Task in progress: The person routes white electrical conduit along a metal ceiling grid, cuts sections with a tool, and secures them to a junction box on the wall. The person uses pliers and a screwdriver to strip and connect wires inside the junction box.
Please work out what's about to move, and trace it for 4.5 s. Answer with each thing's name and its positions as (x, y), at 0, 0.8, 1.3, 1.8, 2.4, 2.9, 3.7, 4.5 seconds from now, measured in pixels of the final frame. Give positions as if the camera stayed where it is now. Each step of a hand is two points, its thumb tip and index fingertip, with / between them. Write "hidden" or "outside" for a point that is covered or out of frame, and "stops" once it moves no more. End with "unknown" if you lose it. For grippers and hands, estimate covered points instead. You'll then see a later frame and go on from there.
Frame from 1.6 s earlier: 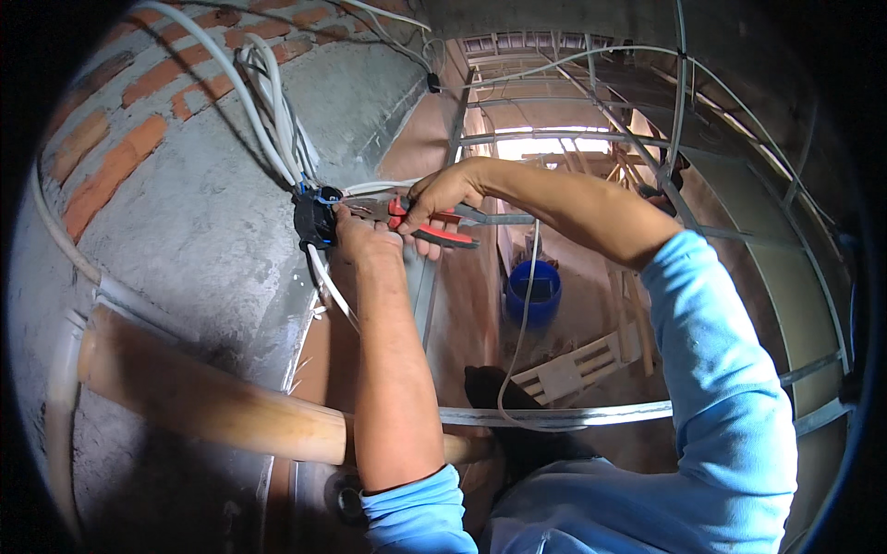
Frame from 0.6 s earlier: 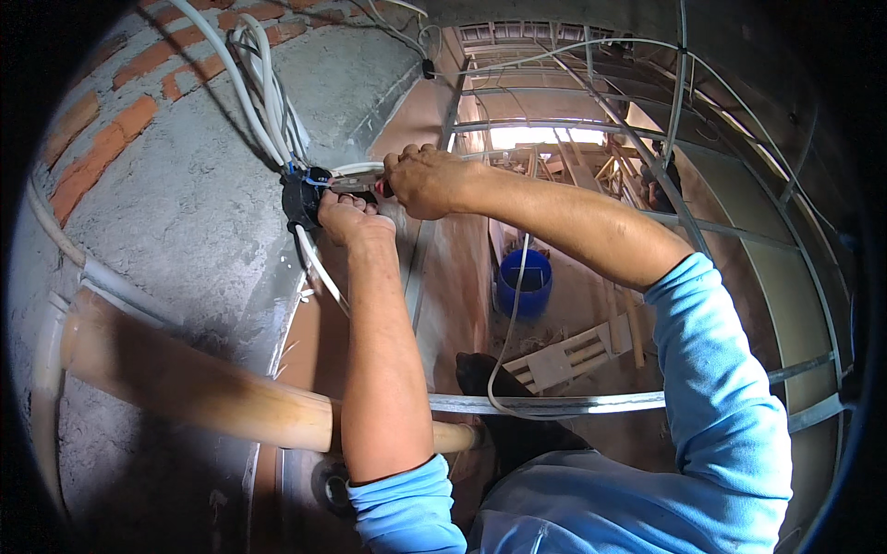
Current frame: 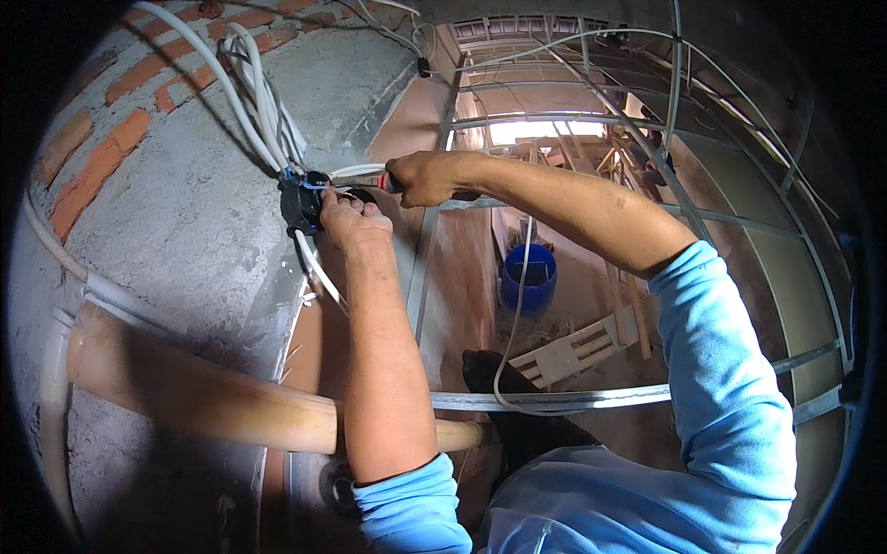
red-handled long-nose pliers: (384, 181) (373, 186) (381, 190) (398, 135) hidden hidden (316, 477) hidden
left hand: (321, 185)/(330, 186) (330, 192)/(331, 191) (320, 187)/(328, 183) (332, 184)/(346, 175) (522, 405)/(514, 382) (533, 490)/(524, 456) outside outside
right hand: (408, 202)/(404, 182) (389, 191)/(397, 167) (407, 203)/(409, 190) (381, 193)/(381, 154) outside outside/(293, 551) (373, 307)/(364, 315) (407, 411)/(390, 403)

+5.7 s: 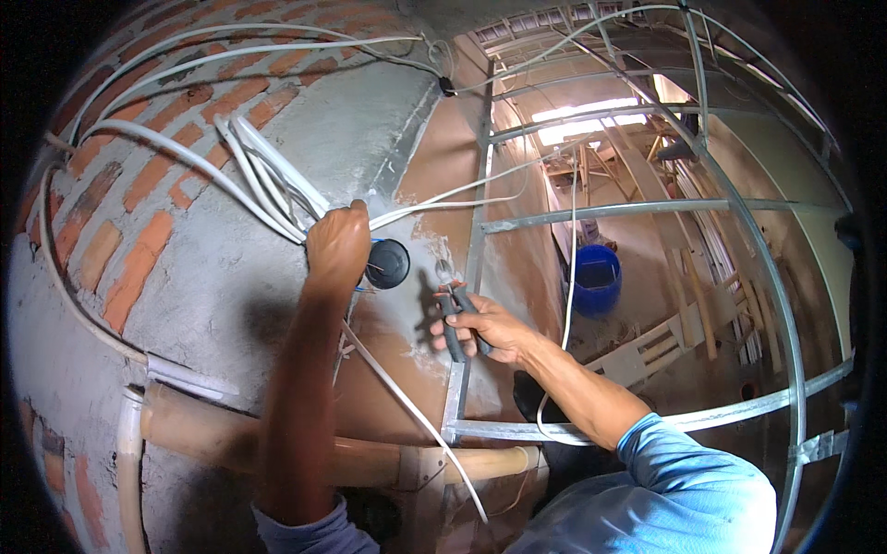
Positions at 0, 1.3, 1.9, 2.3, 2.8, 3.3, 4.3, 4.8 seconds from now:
black and orange wire cutters: (453, 310) (394, 251) (444, 328) (410, 391) (370, 461) (337, 520) stops
roll of black electrical tape: (371, 515) (371, 515) (371, 515) (371, 515) (371, 515) (386, 514) (418, 418) (470, 448)
left hand: (360, 227)/(353, 225) (353, 223)/(358, 232) (276, 199)/(271, 202) (296, 470)/(273, 445) outside/(267, 547) outside/(348, 540) outside (497, 470)/(463, 455)
right hand: (447, 318)/(437, 302) (380, 270)/(386, 263) (435, 337)/(422, 333) (377, 552)/(353, 549) (338, 510)/(320, 510) (420, 516)/(402, 508) (455, 365)/(404, 398) (501, 412)/(467, 436)

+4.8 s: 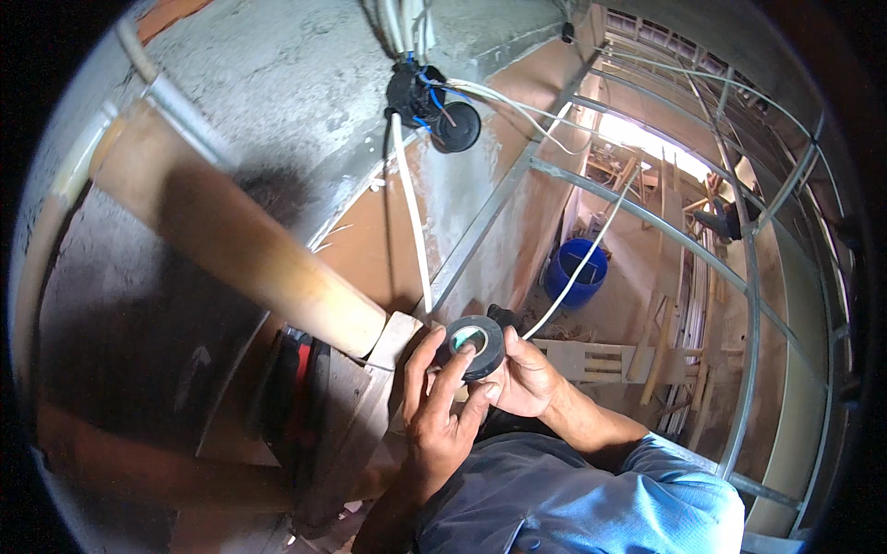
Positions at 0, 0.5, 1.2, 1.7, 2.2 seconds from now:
roll of black electrical tape: (471, 346) (503, 343) (499, 343) (495, 311) (508, 282)
left hand: (486, 384)/(462, 351) (503, 359)/(496, 331) (502, 355)/(494, 335) (500, 329)/(484, 316) (474, 423)/(465, 373)
right hand: (513, 323)/(462, 334) (523, 350)/(517, 335) (520, 348)/(521, 339) (547, 291)/(536, 296) (508, 321)/(507, 296)

